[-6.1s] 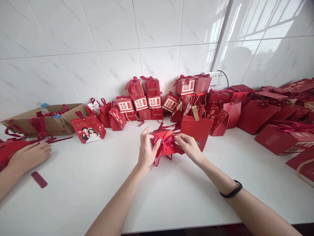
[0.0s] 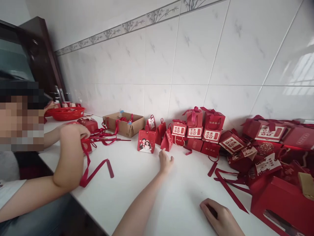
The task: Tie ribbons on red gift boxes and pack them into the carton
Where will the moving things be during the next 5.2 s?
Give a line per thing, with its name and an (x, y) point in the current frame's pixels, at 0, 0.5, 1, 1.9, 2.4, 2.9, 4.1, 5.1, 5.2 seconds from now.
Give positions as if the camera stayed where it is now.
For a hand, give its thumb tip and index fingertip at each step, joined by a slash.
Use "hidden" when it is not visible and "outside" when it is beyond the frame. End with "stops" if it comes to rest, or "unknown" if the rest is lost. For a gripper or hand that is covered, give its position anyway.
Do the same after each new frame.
triangular red floral gift box with gold characters and loop strap: (167, 140) (167, 138) (178, 167) (260, 227) (258, 229) (260, 231) (261, 232) (264, 235) (264, 235)
left hand: (171, 157)/(166, 149) (169, 146)/(160, 140) (172, 181)/(168, 166) (247, 191)/(243, 199) (250, 195)/(247, 205) (251, 196)/(249, 199) (253, 203)/(247, 206) (255, 197)/(252, 206) (253, 196)/(253, 205)
right hand: (202, 204)/(203, 214) (201, 203)/(199, 212) (216, 192)/(213, 187) (257, 196)/(249, 191) (264, 207)/(257, 203) (265, 207)/(258, 204) (262, 207)/(260, 206) (260, 208)/(258, 208) (260, 207)/(259, 209)

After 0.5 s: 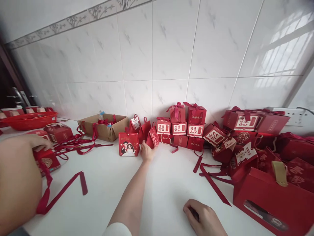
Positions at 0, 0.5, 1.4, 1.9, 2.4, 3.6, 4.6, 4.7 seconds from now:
triangular red floral gift box with gold characters and loop strap: (153, 138) (163, 170) (242, 230) (241, 233) (242, 235) (243, 235) outside outside
left hand: (155, 146)/(146, 140) (157, 185)/(153, 169) (228, 190)/(225, 198) (231, 194)/(229, 204) (232, 195)/(230, 198) (234, 202)/(229, 206) (235, 197)/(233, 206) (234, 196)/(234, 205)
right hand: (187, 205)/(186, 215) (200, 192)/(197, 186) (238, 195)/(230, 189) (245, 205)/(238, 202) (245, 205)/(239, 202) (243, 206)/(240, 204) (241, 207)/(239, 207) (241, 206)/(239, 207)

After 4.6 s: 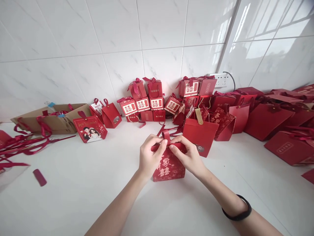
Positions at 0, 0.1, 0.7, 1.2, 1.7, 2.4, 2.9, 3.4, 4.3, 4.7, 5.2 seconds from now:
triangular red floral gift box with gold characters and loop strap: (168, 163) (168, 163) (167, 162) (174, 164) (169, 166) (169, 166) (167, 158) (172, 148) (203, 167) (166, 161) (167, 169)
left hand: (166, 140)/(166, 147) (165, 140)/(166, 146) (155, 130)/(164, 137) (173, 144)/(170, 141) (167, 142)/(166, 148) (168, 146)/(167, 147) (157, 136)/(155, 139) (150, 134)/(156, 139) (145, 149)/(171, 142) (151, 132)/(153, 132) (147, 132)/(152, 136)
right hand: (170, 146)/(171, 146) (171, 145)/(171, 147) (172, 142)/(174, 145) (183, 134)/(185, 139) (172, 148)/(175, 148) (173, 146)/(176, 147) (176, 146)/(173, 136) (182, 136)/(174, 142) (188, 146)/(180, 147) (174, 153)/(168, 138) (176, 157)/(164, 144)

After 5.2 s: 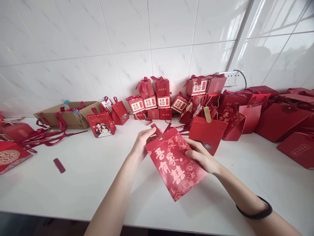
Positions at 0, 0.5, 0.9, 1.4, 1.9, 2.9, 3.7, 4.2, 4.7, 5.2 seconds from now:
triangular red floral gift box with gold characters and loop strap: (175, 163) (177, 166) (177, 166) (177, 164) (177, 161) (177, 156) (177, 155) (177, 155) (172, 174) (158, 162)
left hand: (157, 128)/(161, 132) (158, 133)/(164, 132) (159, 135)/(162, 135) (160, 136)/(163, 136) (162, 138)/(164, 135) (163, 134)/(163, 133) (163, 133)/(158, 143) (165, 136)/(162, 141) (153, 133)/(154, 138) (152, 127)/(154, 134)
right hand: (183, 152)/(172, 140) (186, 153)/(173, 142) (186, 154)/(174, 142) (187, 153)/(174, 141) (187, 152)/(175, 141) (185, 151)/(176, 139) (185, 151)/(176, 138) (185, 151)/(177, 138) (196, 149)/(174, 149) (188, 144)/(170, 149)

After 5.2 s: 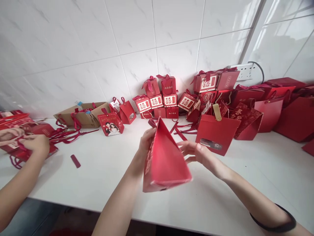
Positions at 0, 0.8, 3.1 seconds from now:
triangular red floral gift box with gold characters and loop strap: (164, 161) (202, 136) hidden
left hand: (158, 126)/(160, 132) (166, 132)/(170, 135) unknown
right hand: (195, 143)/(177, 148) (199, 136)/(193, 141) unknown

